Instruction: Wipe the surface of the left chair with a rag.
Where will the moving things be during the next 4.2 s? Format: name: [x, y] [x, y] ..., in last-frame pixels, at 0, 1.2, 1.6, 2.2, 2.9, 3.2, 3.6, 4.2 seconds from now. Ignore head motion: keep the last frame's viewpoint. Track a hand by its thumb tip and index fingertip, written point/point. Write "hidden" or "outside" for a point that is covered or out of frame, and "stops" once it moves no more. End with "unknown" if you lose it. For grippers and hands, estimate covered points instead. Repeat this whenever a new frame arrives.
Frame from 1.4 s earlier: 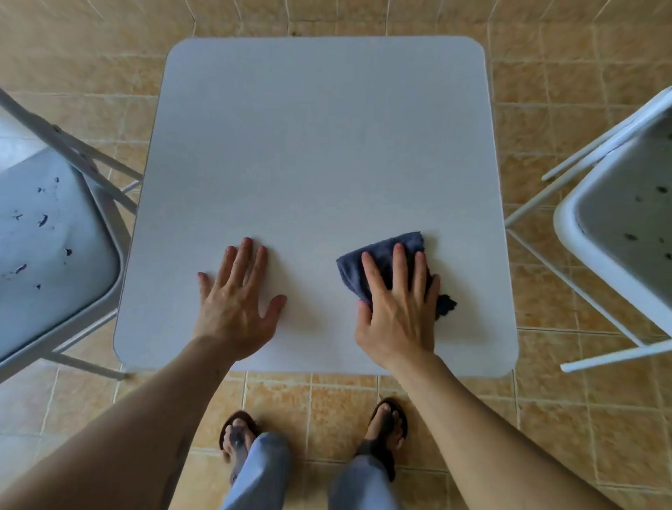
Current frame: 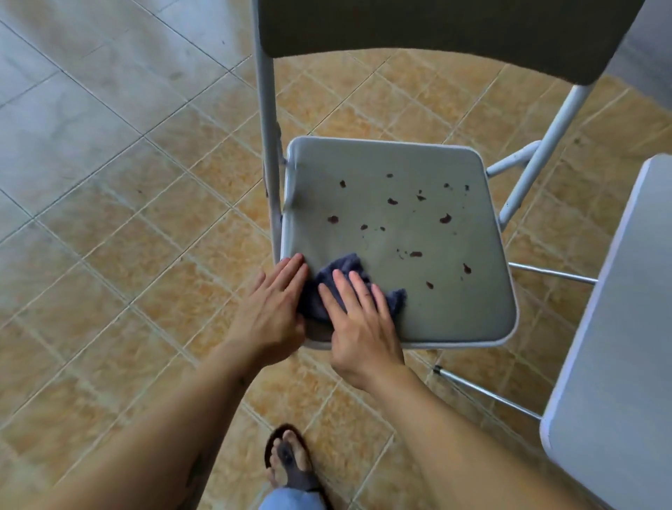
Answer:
dark blue rag: [341, 289] [471, 235] [355, 242] [347, 212] [405, 181] [363, 197] [436, 174] [440, 149]
left hand: [299, 312]/[304, 258] [331, 277]/[311, 243] [329, 278]/[311, 243] [329, 278]/[311, 241] [333, 245]/[313, 214] stops
right hand: [333, 330]/[326, 287] [482, 254]/[462, 234] [361, 265]/[343, 252] [360, 227]/[343, 216] [422, 200]/[407, 190] [377, 226]/[357, 202] [435, 196]/[428, 175] [444, 170]/[434, 149]

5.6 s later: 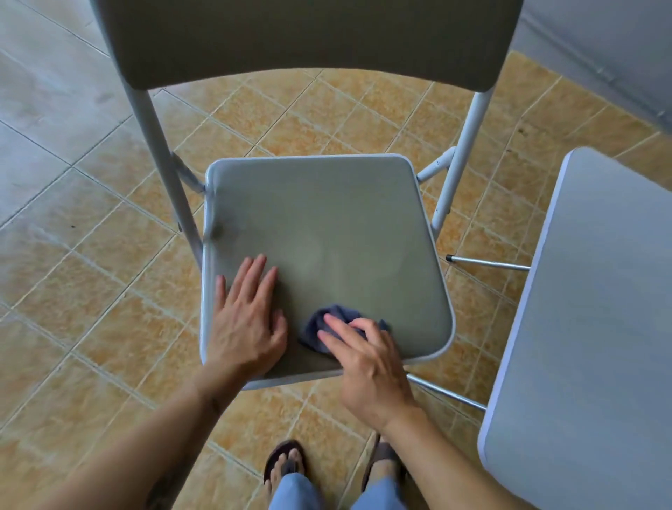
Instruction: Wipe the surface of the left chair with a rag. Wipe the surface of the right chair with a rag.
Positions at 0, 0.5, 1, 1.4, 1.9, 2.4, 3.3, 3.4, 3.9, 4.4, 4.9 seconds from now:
dark blue rag: [336, 328] [417, 325] outside hidden hidden outside outside outside outside outside outside
left hand: [278, 314]/[271, 271] [287, 357]/[292, 301] outside unknown
right hand: [344, 364]/[323, 332] [441, 360]/[424, 318] outside unknown

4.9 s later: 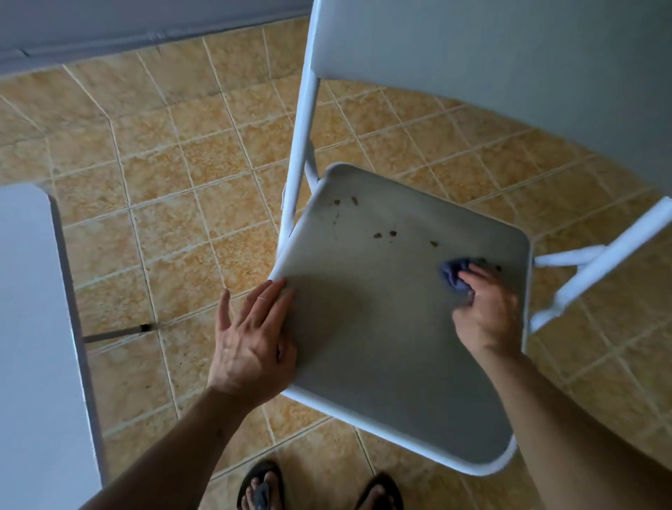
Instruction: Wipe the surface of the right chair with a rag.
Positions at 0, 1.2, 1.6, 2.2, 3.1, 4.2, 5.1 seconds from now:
dark blue rag: [460, 273] [354, 221] [340, 206] [335, 177] [473, 252] [407, 253] [351, 357]
left hand: [285, 340]/[289, 291] [322, 279]/[306, 233] [322, 280]/[304, 235] [321, 279]/[305, 233] [325, 277]/[307, 232] [300, 315]/[287, 268] [298, 317]/[285, 267]
right hand: [470, 307]/[463, 277] [371, 259]/[353, 231] [360, 234]/[344, 216] [333, 215]/[320, 197] [418, 257]/[429, 229] [422, 280]/[412, 250] [334, 409]/[333, 352]

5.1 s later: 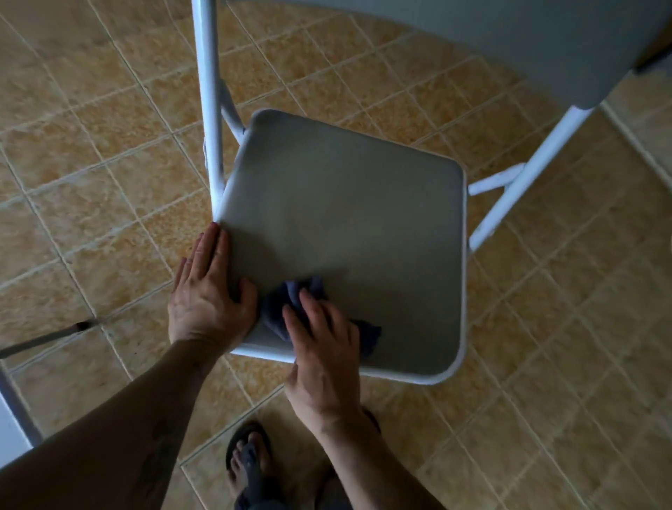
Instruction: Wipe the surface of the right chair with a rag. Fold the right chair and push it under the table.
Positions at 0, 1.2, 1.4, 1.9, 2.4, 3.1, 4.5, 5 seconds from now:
dark blue rag: [307, 310] [388, 408] [283, 500] outside outside outside stops
left hand: [247, 282]/[223, 232] [262, 471]/[261, 411] outside outside outside unknown
right hand: [298, 362]/[289, 309] [423, 460]/[397, 399] outside/[292, 488] outside outside unknown

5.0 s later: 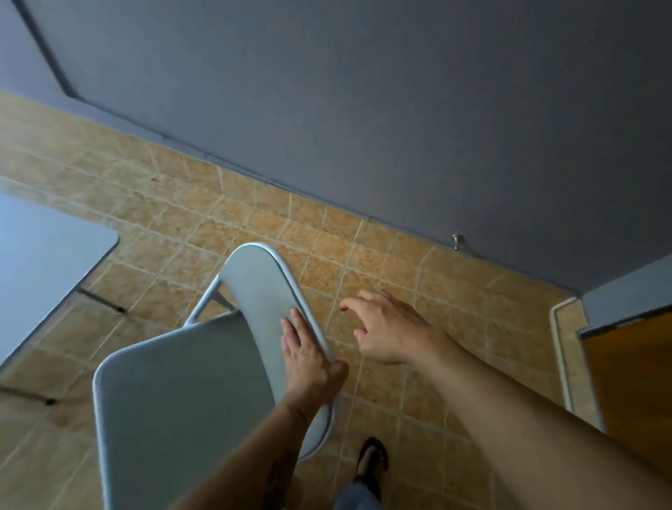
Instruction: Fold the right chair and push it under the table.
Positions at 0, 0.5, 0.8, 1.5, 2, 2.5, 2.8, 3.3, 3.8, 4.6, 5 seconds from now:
gray folding chair: [205, 400] [205, 400] [200, 363] [143, 355] [119, 331] [113, 322] [99, 321] stops
left hand: [341, 361]/[293, 308] [324, 410]/[296, 332] [260, 436]/[271, 361] [133, 448]/[131, 404] [102, 388]/[95, 348] [78, 349]/[81, 333] outside outside unknown
right hand: [354, 325]/[339, 298] [352, 327]/[316, 301] [329, 338]/[284, 318] [212, 335]/[203, 323] [175, 292]/[169, 283] [137, 265]/[129, 251] outside outside unknown

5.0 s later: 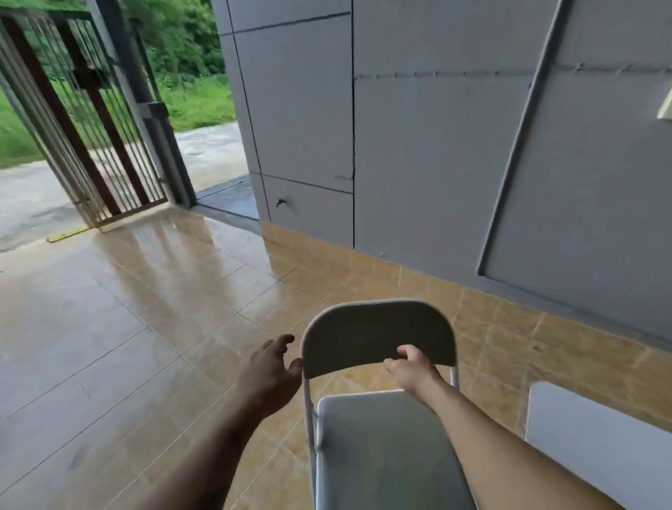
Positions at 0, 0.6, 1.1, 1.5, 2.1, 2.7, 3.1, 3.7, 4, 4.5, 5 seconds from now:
gray folding chair: [383, 431] [380, 421] [372, 440] [378, 435] [402, 405] [405, 398] [433, 410] [461, 423] [464, 422] [473, 435] [478, 435]
left hand: [305, 355]/[296, 332] [329, 320]/[333, 293] [319, 313]/[336, 302] [320, 307]/[336, 298] [337, 262]/[344, 265] [368, 289]/[376, 275] [384, 306]/[387, 294] [411, 303]/[421, 292] [402, 309]/[421, 308] [414, 311]/[429, 317] [429, 313]/[447, 320]
right hand: [385, 362]/[398, 351] [380, 312]/[399, 316] [359, 291]/[387, 319] [357, 295]/[384, 317] [334, 291]/[367, 289] [325, 314]/[364, 310] [348, 342]/[380, 328] [371, 343]/[395, 338] [375, 332]/[401, 332] [391, 349]/[418, 343] [400, 355]/[428, 347]

